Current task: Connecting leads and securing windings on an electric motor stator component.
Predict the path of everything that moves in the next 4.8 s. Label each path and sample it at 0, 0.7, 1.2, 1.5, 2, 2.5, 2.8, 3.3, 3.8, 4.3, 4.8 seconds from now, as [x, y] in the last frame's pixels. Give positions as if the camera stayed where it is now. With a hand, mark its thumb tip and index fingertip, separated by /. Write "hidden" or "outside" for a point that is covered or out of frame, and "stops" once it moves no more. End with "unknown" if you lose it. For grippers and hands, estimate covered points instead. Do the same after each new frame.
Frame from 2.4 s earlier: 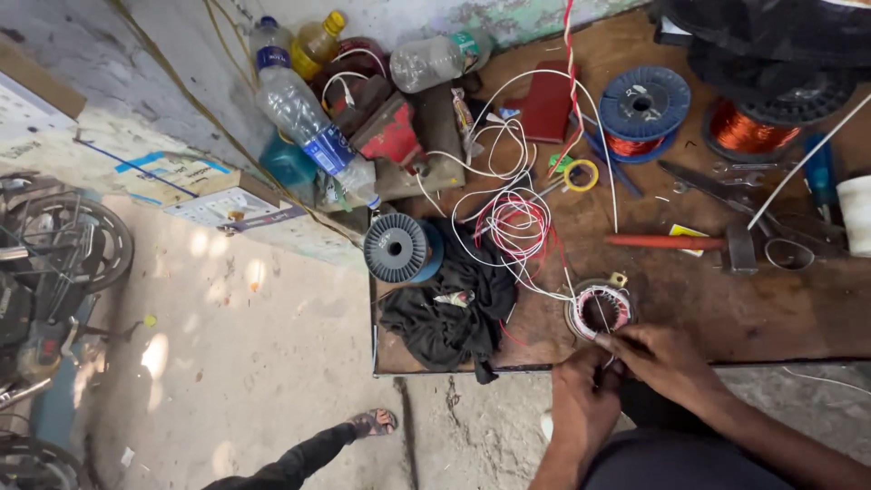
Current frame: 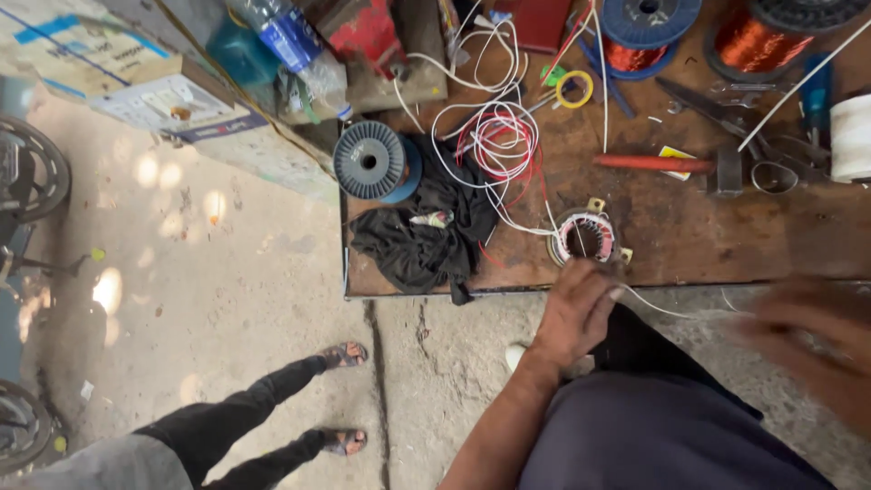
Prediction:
round motor stator with lead wires: [587, 240] [590, 254] [588, 239] [589, 239] [594, 239] [596, 243] [598, 246] [600, 250] [597, 240] [601, 247] [603, 262]
white binding thread: [660, 309] [636, 310] [629, 271] [676, 293] [647, 207] [645, 210] [645, 214] [646, 199] [602, 198] [613, 214] [636, 247]
left hand: [615, 302]/[623, 291] [611, 291]/[606, 288] [603, 275]/[596, 285] [606, 271]/[599, 280] [600, 266]/[592, 279] [597, 264]/[589, 273] [598, 253]/[588, 245] [610, 256]/[597, 246] [600, 253]/[593, 247] [604, 275]/[593, 279] [580, 262]/[586, 276]

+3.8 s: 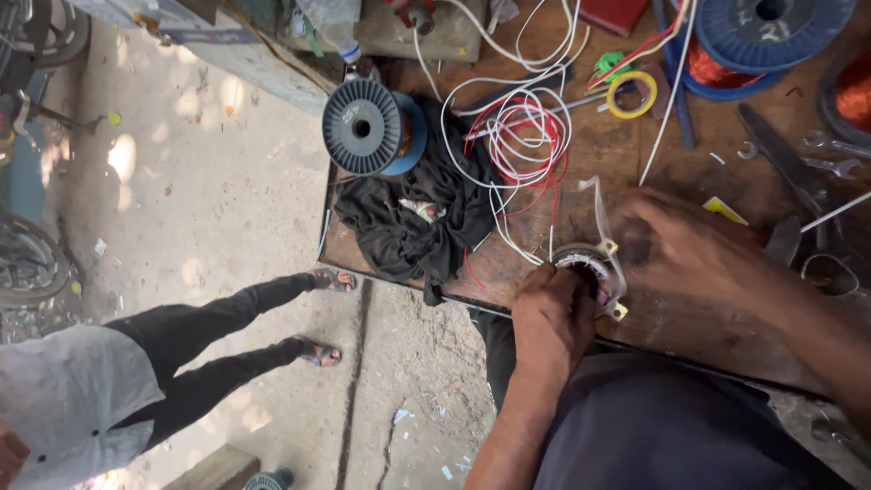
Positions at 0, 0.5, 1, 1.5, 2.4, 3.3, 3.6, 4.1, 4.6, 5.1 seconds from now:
round motor stator with lead wires: [585, 278] [588, 284] [585, 302] [591, 303] [595, 303] [622, 338] [616, 326] [573, 300] [572, 294] [569, 293]
white binding thread: [603, 231] [609, 256] [625, 295] [567, 228] [588, 251] [629, 260] [642, 263] [605, 286] [526, 236] [510, 230]
left hand: [584, 293]/[579, 285] [584, 315]/[571, 317] [561, 296]/[564, 313] [550, 292]/[568, 310] [560, 327]/[559, 311] [659, 288]/[677, 262] [601, 325]/[589, 269] [560, 295]/[547, 268] [558, 287]/[549, 269] [561, 281]/[549, 264]
right hand: [620, 285]/[616, 221] [605, 320]/[584, 293] [708, 322]/[687, 292] [629, 343]/[622, 301] [661, 312]/[639, 315] [640, 317]/[634, 297] [650, 293]/[636, 282] [611, 305]/[590, 299] [539, 232]/[531, 238] [523, 230]/[517, 239]

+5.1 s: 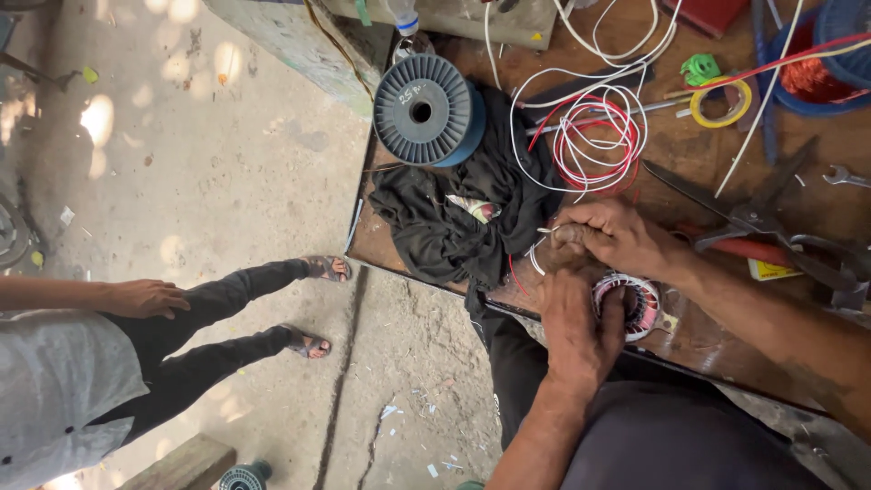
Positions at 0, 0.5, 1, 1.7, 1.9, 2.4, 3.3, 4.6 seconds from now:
round motor stator with lead wires: [626, 306] [629, 310] [630, 306] [630, 308] [622, 316] [614, 314] [614, 314] [607, 303]
white binding thread: [551, 230] [546, 228] [609, 232] [662, 365] [632, 347] [618, 353] [644, 372] [597, 320]
left hand: [616, 292]/[606, 273] [613, 294]/[611, 276] [606, 297]/[609, 277] [601, 295]/[596, 284] [603, 296]/[598, 284] [597, 290]/[596, 280] [605, 291]/[597, 276] [589, 342]/[593, 340]
right hand: [568, 231]/[559, 240] [560, 237]/[552, 239] [657, 290]/[645, 270] [769, 451]/[778, 426] [633, 378]/[672, 341] [630, 350]/[645, 339] [653, 399]/[647, 397] [593, 431]/[600, 422]

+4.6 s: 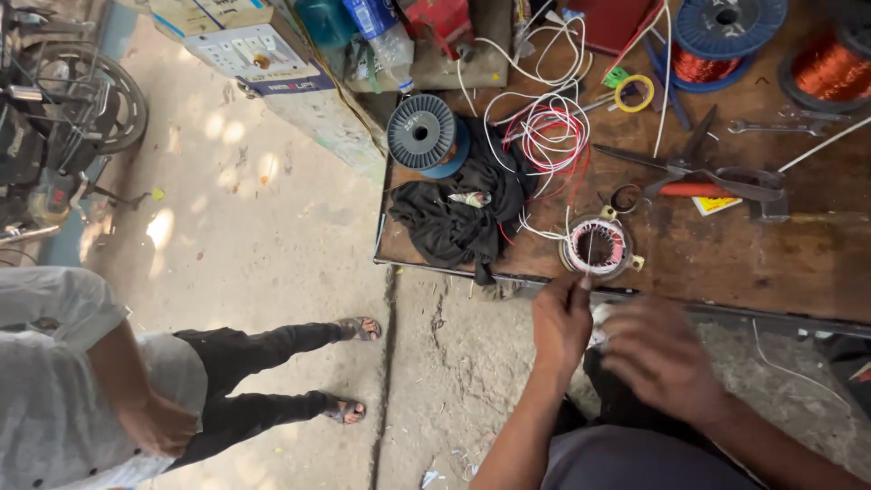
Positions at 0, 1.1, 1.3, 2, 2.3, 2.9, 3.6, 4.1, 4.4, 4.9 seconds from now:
round motor stator with lead wires: [596, 246] [581, 249] [581, 244] [582, 252] [590, 253] [569, 247] [564, 234] [564, 234] [564, 234] [578, 234]
white binding thread: [589, 259] [569, 280] [572, 279] [561, 282] [556, 251] [557, 237] [516, 258] [573, 265] [574, 267] [587, 278]
left hand: [588, 284]/[592, 284] [587, 269]/[577, 277] [592, 269]/[583, 276] [583, 273]/[570, 281] [550, 244]/[542, 249] [549, 203]/[548, 219] [541, 254]/[524, 261] [562, 272]/[567, 273] [585, 261]/[587, 254] [602, 267]/[604, 264]
right hand: [604, 353]/[608, 339] [595, 241]/[582, 218] [586, 235]/[576, 212] [591, 236]/[593, 214] [619, 240]/[632, 233] [640, 283]/[623, 263] [583, 290]/[577, 271] [603, 259]/[590, 250] [602, 263]/[587, 251] [599, 258]/[581, 249]

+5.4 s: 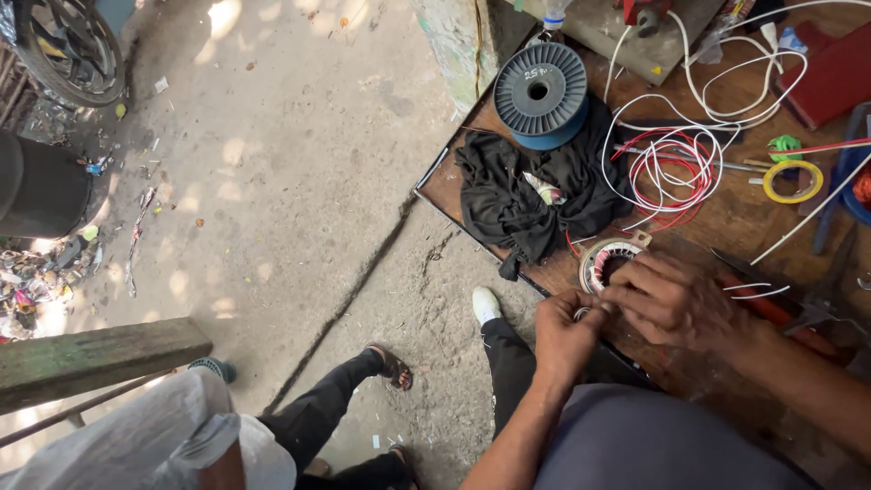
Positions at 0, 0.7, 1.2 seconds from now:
right hand: [625, 308]/[609, 288] [628, 296]/[629, 286] [621, 296]/[619, 289]

